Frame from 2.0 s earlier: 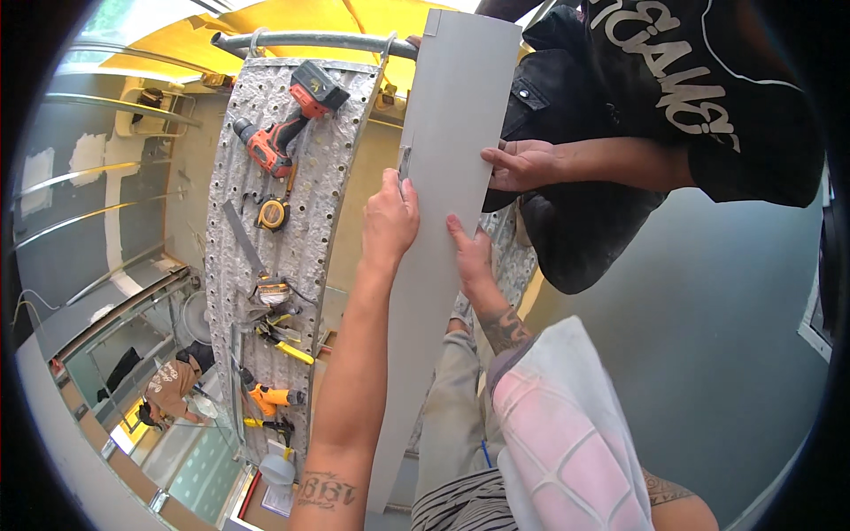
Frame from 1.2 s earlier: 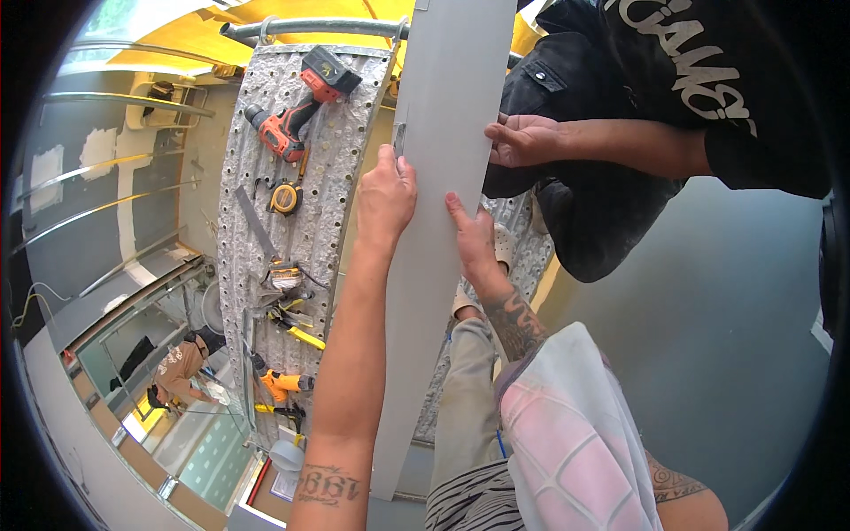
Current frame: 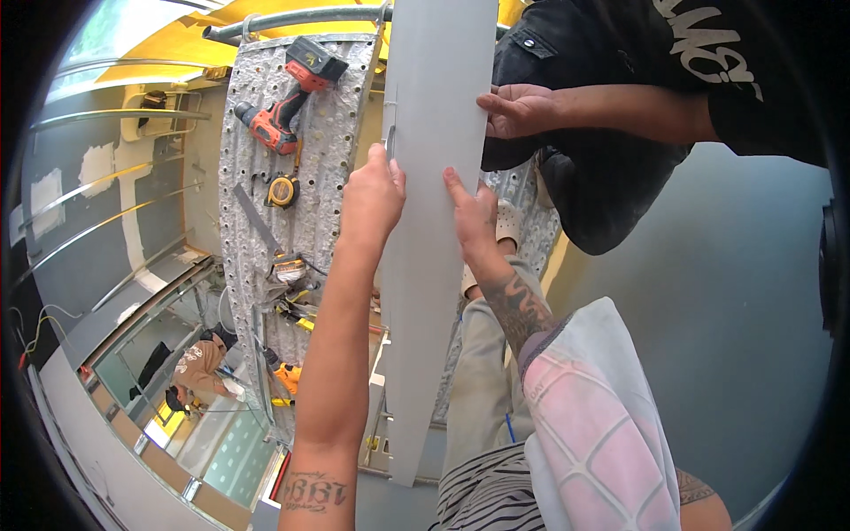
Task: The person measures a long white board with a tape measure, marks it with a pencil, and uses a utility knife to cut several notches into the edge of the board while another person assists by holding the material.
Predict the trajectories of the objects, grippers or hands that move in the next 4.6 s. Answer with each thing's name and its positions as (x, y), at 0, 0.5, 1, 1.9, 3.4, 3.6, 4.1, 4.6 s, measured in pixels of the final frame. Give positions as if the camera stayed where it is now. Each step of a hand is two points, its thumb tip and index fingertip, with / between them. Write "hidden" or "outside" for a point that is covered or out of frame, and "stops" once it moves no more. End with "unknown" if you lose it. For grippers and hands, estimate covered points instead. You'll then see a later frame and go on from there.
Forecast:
long white board: (425, 206) (422, 205) (436, 206) (447, 220) (431, 209) (417, 198) (406, 176) (415, 166)
utility knife: (392, 145) (387, 155) (368, 137) (380, 85) (374, 246) (367, 240) (337, 226) (314, 82)
left hand: (395, 159)/(382, 160) (390, 173)/(377, 173) (404, 113)/(397, 118) (405, 91)/(404, 82) (392, 224)/(392, 240) (380, 219)/(384, 227) (344, 228)/(332, 235) (321, 91)/(316, 91)
right hand: (450, 165)/(445, 169) (445, 166)/(441, 171) (462, 174)/(453, 173) (474, 188)/(460, 186) (472, 142)/(449, 144) outside/(446, 12) outside/(429, 15) (454, 10)/(430, 35)

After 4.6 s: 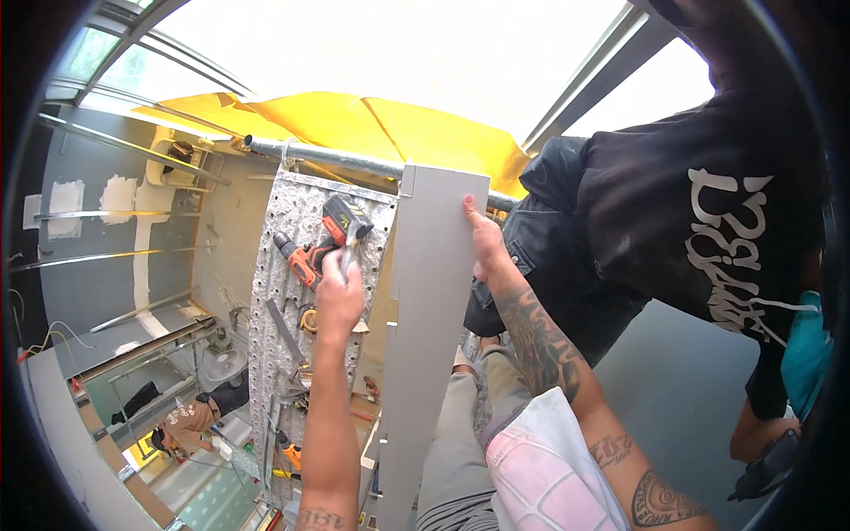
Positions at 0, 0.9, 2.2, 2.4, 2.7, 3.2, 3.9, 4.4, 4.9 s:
long white board: (426, 332) (425, 334) (433, 331) (436, 333) (432, 329) (430, 337) (428, 337) (429, 344) (421, 383)
utility knife: (349, 250) (405, 197) (358, 187) (403, 166) (403, 168) (411, 171) (429, 107) (380, 301) (382, 407)
left hand: (355, 262)/(350, 256) (409, 204)/(391, 198) (392, 197)/(383, 199) (423, 157)/(417, 162) (420, 163)/(428, 168) (434, 168)/(434, 170) (439, 114)/(445, 111) (384, 318)/(374, 325) (403, 409)/(381, 391)
right hand: (469, 194)/(446, 208) (467, 194)/(449, 212) (479, 194)/(457, 213) (480, 195)/(455, 213) (483, 197)/(458, 211) (480, 193)/(459, 212) (487, 199)/(457, 216) (484, 192)/(457, 205) (484, 156)/(465, 165)

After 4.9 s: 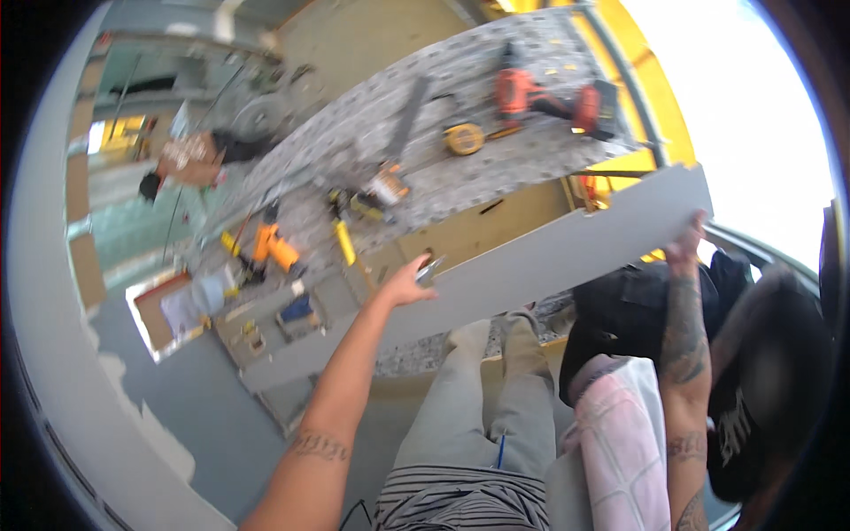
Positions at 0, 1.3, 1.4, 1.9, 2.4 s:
long white board: (485, 285) (327, 240) (331, 242) (335, 247) (320, 246)
utility knife: (428, 269) (305, 215) (309, 209) (302, 210) hidden
left hand: (446, 290)/(440, 255) (314, 233)/(306, 230) (315, 228)/(308, 225) (310, 223)/(304, 212) (340, 330)/(342, 317)
right hand: (710, 211)/(689, 195) (362, 281)/(372, 282) (360, 283)/(371, 283) (321, 278)/(338, 274) (463, 406)/(471, 391)

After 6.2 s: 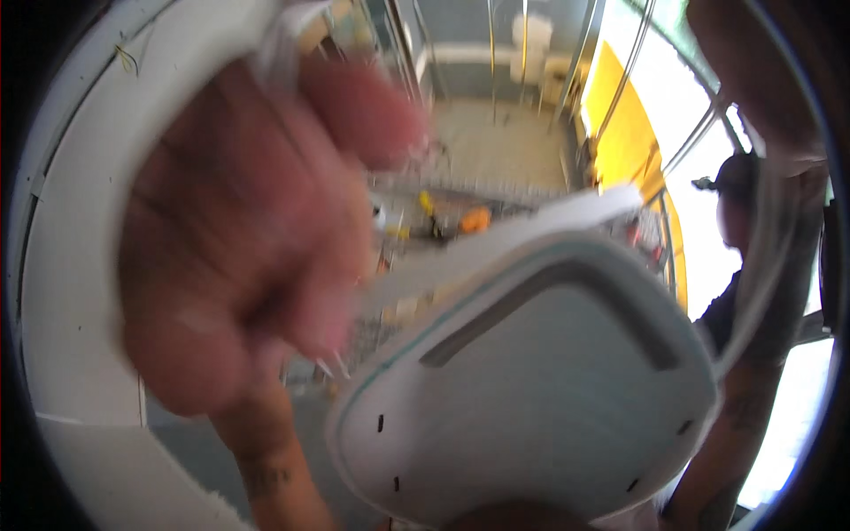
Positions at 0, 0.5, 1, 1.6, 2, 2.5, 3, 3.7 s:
teal dust mask: (525, 385) (433, 244) (418, 275) (275, 306) (311, 348) (320, 368) (273, 365) (278, 296)

